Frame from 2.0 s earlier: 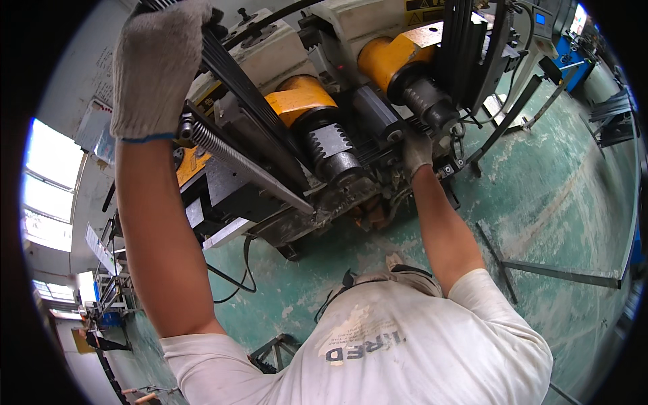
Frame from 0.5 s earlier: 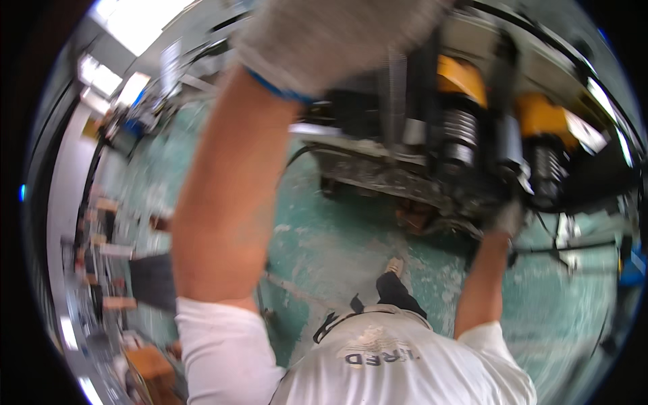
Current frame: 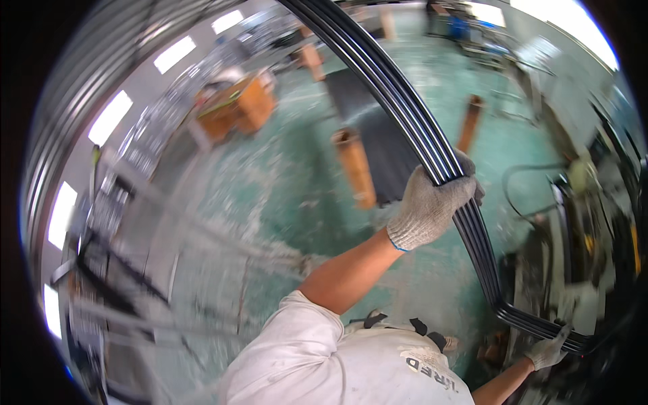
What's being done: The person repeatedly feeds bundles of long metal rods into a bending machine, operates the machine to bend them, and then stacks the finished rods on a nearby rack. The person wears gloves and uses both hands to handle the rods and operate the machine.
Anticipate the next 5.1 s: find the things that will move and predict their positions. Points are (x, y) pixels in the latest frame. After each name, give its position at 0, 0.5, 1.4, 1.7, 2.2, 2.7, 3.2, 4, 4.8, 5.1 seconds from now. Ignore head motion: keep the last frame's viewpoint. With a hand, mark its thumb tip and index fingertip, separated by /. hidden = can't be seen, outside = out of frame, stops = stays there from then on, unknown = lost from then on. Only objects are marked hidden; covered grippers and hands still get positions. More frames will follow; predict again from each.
bundle of black metal rods: (535, 325) (376, 192) (136, 236) hidden hidden hidden hidden hidden hidden hidden
bundle of black metal rods: hidden hidden hidden hidden hidden hidden (366, 141) (377, 137) (415, 213) (496, 267)
left hand: (476, 183)/(471, 167) (186, 235)/(183, 230) (161, 292)/(166, 287) (254, 193)/(256, 195) (347, 132)/(346, 131) (348, 130)/(348, 129) (349, 129)/(349, 129) (357, 126)/(356, 120) (411, 184)/(413, 188) (468, 129)/(472, 132)
right hand: (569, 326)/(571, 320) (394, 136)/(398, 133) (254, 253)/(255, 248) (374, 212)/(385, 204) (368, 186)/(394, 176) (378, 188)/(385, 191) (384, 183)/(388, 187) (403, 192)/(414, 199) (453, 350)/(456, 353) outside

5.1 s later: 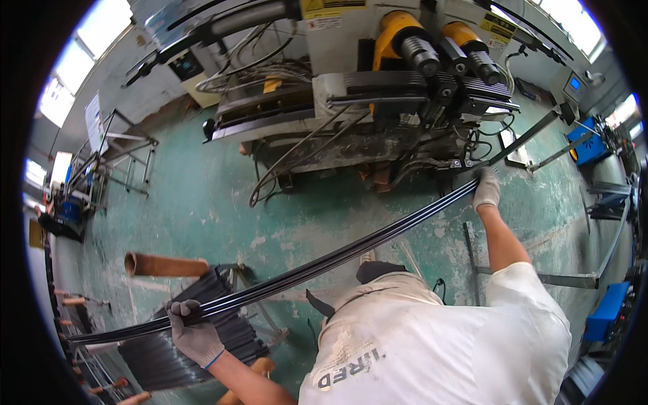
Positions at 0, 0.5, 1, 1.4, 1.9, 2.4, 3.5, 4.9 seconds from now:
bundle of black metal rods: (319, 265) (366, 141) (403, 96) (411, 94) (426, 97) (430, 94) (355, 107) (438, 84)
left hand: (168, 312)/(170, 306) (196, 161)/(203, 146) (226, 116)/(237, 112) (265, 94)/(276, 92) (235, 102)/(243, 98) (254, 98)/(263, 92) (160, 149)/(166, 143) (161, 160)/(172, 155)
right hand: (476, 177)/(476, 173) (452, 135)/(449, 132) (473, 95)/(468, 97) (453, 82)/(446, 84) (454, 83)/(448, 84) (467, 112)/(460, 113) (408, 191)/(408, 195) (390, 169)/(391, 179)

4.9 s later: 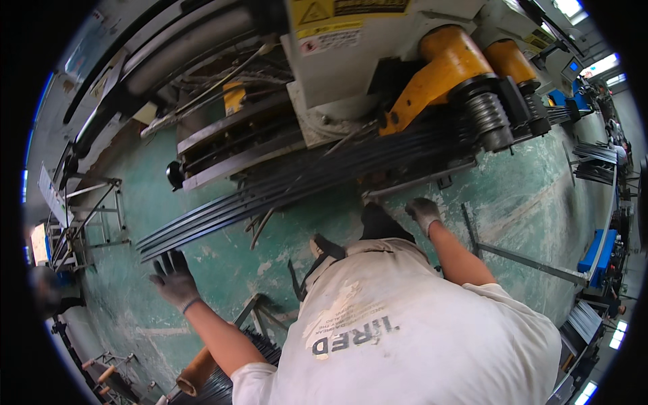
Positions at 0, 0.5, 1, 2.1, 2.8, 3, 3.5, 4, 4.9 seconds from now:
bundle of black metal rods: (415, 147) (415, 147) (415, 147) (486, 129) (487, 133) (488, 132) (494, 134) (502, 135) (507, 139)
left hand: (149, 276)/(154, 257) (275, 227)/(288, 223) (316, 224)/(314, 215) (131, 195)/(167, 107) unknown
right hand: (407, 203)/(408, 210) (443, 181)/(444, 182) (438, 232)/(440, 235) (516, 128)/(501, 120) (505, 103)/(497, 98) (503, 103)/(495, 99) (502, 102)/(495, 99) (502, 102)/(497, 99) (488, 109)/(483, 101)

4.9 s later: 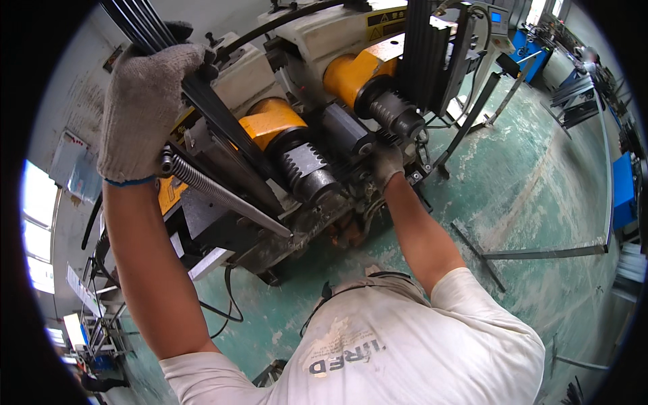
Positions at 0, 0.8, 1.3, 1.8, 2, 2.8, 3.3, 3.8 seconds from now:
bundle of black metal rods: (359, 170) (360, 162) (361, 160) (373, 345) outside hidden hidden hidden
left hand: (186, 71)/(189, 56) (165, 101)/(184, 72) (183, 89)/(194, 68) outside outside unknown
right hand: (370, 139)/(366, 132) (369, 143)/(367, 133) (368, 139)/(364, 134) (382, 199)/(379, 199) (323, 287)/(321, 275) unknown

